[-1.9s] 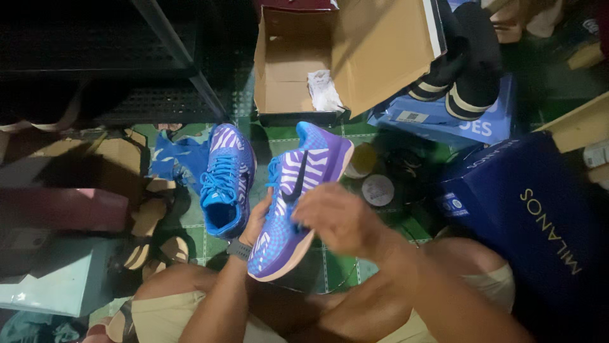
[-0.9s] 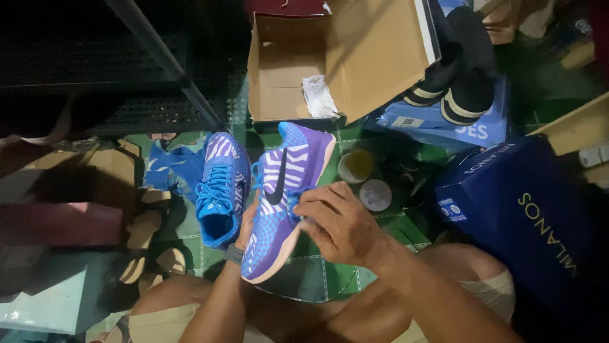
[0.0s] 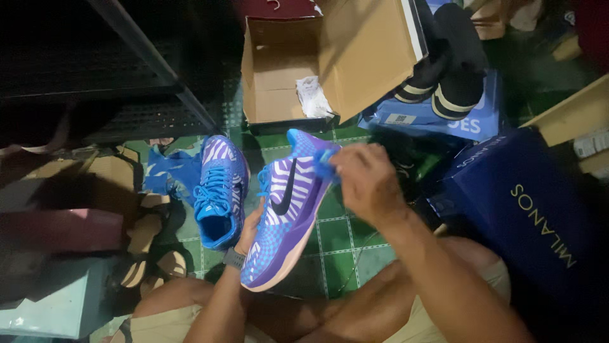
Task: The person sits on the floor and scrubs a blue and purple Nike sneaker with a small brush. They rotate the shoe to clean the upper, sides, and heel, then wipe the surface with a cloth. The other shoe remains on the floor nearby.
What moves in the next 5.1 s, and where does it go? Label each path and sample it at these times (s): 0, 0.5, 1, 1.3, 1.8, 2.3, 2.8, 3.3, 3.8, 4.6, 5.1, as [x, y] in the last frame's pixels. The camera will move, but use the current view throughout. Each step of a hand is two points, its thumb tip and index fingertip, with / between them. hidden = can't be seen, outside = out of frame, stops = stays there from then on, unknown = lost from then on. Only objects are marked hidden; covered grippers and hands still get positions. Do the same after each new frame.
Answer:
blue and purple Nike sneaker: [288, 208] [292, 216] [293, 217] [294, 220] [299, 230] [286, 214] [310, 236] [294, 205] [322, 241] [306, 206] [305, 221]
small blue cleaning cloth: [325, 165] [306, 197] [307, 192] [306, 185] [347, 153] [327, 186] [344, 161] [294, 225] [349, 159] [278, 233] [327, 164]
left hand: [264, 198]/[289, 197] [274, 203]/[299, 205] [270, 206]/[295, 207] [277, 209]/[298, 211] [276, 221]/[298, 222] [266, 209]/[289, 205] [289, 229]/[307, 227] [269, 204]/[293, 203] [296, 236]/[316, 224] [279, 207]/[307, 211] [279, 208]/[310, 210]
right hand: [343, 168]/[334, 161] [323, 190]/[316, 185] [316, 197]/[312, 183] [320, 191]/[313, 177] [352, 156]/[345, 159] [336, 191]/[331, 182] [352, 161]/[355, 151] [308, 233]/[299, 223] [353, 160]/[355, 149] [290, 244]/[280, 237] [339, 172]/[340, 161]

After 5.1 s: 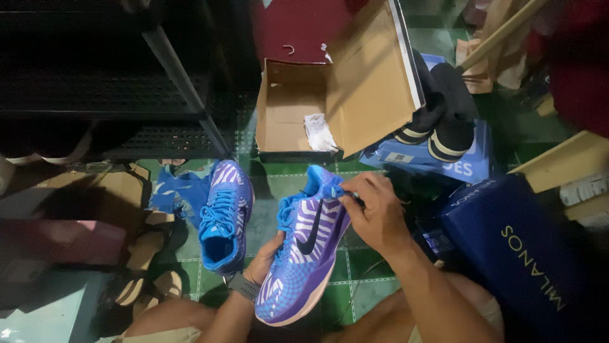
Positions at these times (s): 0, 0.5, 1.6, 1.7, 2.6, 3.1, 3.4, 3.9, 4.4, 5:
blue and purple Nike sneaker: [306, 243] [297, 236] [305, 248] [306, 247] [297, 230] [295, 219] [302, 225] [301, 243] [306, 251] [311, 249]
small blue cleaning cloth: [333, 189] [304, 234] [345, 187] [346, 188] [310, 234] [277, 285] [284, 266] [306, 221] [313, 208] [336, 188]
left hand: [282, 229]/[311, 232] [273, 223]/[299, 224] [279, 235]/[301, 235] [280, 233]/[302, 234] [271, 217]/[302, 216] [269, 211]/[301, 210] [277, 219]/[307, 220] [280, 227]/[306, 231] [290, 233]/[315, 238] [289, 234]/[315, 238]
right hand: [344, 197]/[345, 186] [316, 247]/[312, 238] [357, 198]/[358, 188] [356, 199]/[358, 190] [324, 247]/[320, 237] [295, 309]/[283, 301] [300, 275]/[287, 268] [319, 229]/[312, 223] [326, 215]/[323, 206] [347, 192]/[347, 185]

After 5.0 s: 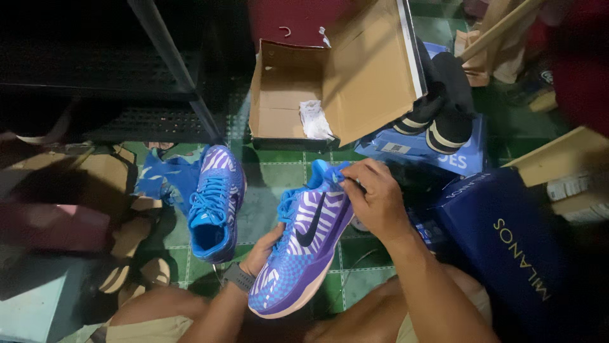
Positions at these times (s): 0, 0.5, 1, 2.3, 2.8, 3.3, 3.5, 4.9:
blue and purple Nike sneaker: [304, 238] [293, 224] [304, 238] [321, 192] [304, 194] [297, 193] [295, 195] [288, 198]
small blue cleaning cloth: [335, 176] [301, 224] [338, 176] [342, 191] [337, 191] [302, 218] [300, 214] [311, 189]
left hand: [282, 222]/[308, 227] [271, 211]/[299, 214] [282, 225]/[302, 227] [326, 242]/[294, 197] [319, 230]/[282, 183] [306, 226]/[269, 180] [307, 231]/[273, 183] [303, 229]/[264, 181]
right hand: [346, 181]/[347, 173] [315, 238]/[312, 229] [346, 183]/[348, 175] [327, 197]/[348, 160] [329, 199]/[334, 176] [320, 223]/[318, 214] [315, 221]/[312, 211] [323, 200]/[325, 193]

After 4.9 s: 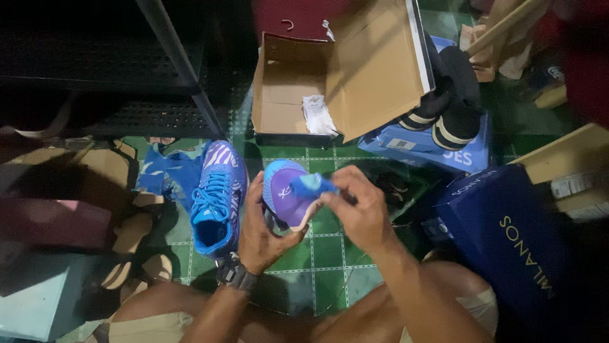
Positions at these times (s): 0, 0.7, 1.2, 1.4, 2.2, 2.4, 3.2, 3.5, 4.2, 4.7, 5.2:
blue and purple Nike sneaker: [289, 195] [291, 195] [284, 191] [275, 185] [284, 192] [287, 198] [289, 205] [298, 203] [291, 205] [305, 199] [298, 211]
small blue cleaning cloth: [312, 186] [288, 203] [314, 174] [311, 171] [298, 201] [288, 211] [312, 194] [311, 190] [311, 183] [273, 239] [309, 187]
left hand: [304, 226]/[265, 178] [305, 235]/[272, 181] [294, 225]/[256, 171] [286, 217]/[251, 169] [294, 226]/[256, 169] [300, 228]/[266, 175] [304, 235]/[271, 183] [308, 242]/[287, 189] [304, 236]/[268, 181] [306, 241]/[293, 196] [315, 238]/[280, 187]
right hand: [325, 197]/[327, 189] [300, 212]/[304, 209] [324, 186]/[319, 187] [321, 187]/[318, 182] [300, 225]/[301, 220] [294, 237]/[289, 229] [317, 217]/[324, 196] [293, 228]/[284, 220] [318, 190]/[316, 190] [289, 250]/[278, 237] [325, 194]/[326, 186]

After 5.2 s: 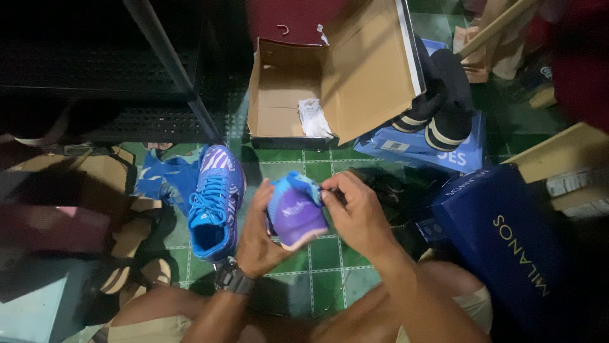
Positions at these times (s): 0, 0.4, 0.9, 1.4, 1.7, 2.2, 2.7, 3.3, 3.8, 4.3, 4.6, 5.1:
blue and purple Nike sneaker: [297, 212] [295, 199] [300, 210] [287, 199] [288, 193] [290, 200] [307, 190] [294, 213] [279, 195] [278, 190] [283, 189] [274, 200]
small blue cleaning cloth: [308, 188] [286, 240] [318, 189] [300, 189] [301, 188] [303, 189] [323, 175] [283, 200] [317, 190] [289, 213] [290, 204] [296, 205]
left hand: [314, 238]/[278, 189] [302, 230]/[278, 186] [315, 240]/[279, 189] [304, 230]/[264, 173] [268, 247]/[255, 221] [301, 280]/[292, 243] [314, 236]/[292, 151] [304, 247]/[287, 175] [286, 231]/[254, 164] [283, 221]/[253, 166] [285, 228]/[249, 157] [287, 235]/[250, 170]
right hand: [324, 194]/[324, 187] [298, 227]/[289, 225] [335, 204]/[327, 196] [307, 230]/[312, 195] [298, 226]/[314, 194] [302, 231]/[313, 197] [311, 217]/[327, 185] [303, 202]/[295, 193] [320, 190]/[318, 179] [302, 230]/[292, 216] [307, 213]/[300, 208] [307, 209]/[302, 200]

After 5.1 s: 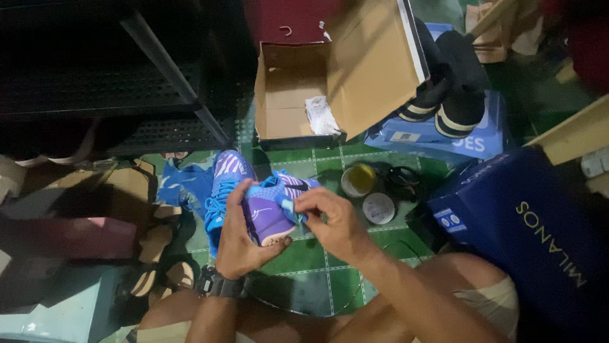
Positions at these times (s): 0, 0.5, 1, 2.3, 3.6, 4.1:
small blue cleaning cloth: [294, 212] [306, 186] [299, 197] [277, 227] [283, 218] [307, 192]
right hand: [306, 215]/[299, 207] [322, 193]/[318, 183] [310, 201]/[302, 195] [290, 245]/[283, 242] [299, 222]/[293, 224] [310, 198]/[311, 190]

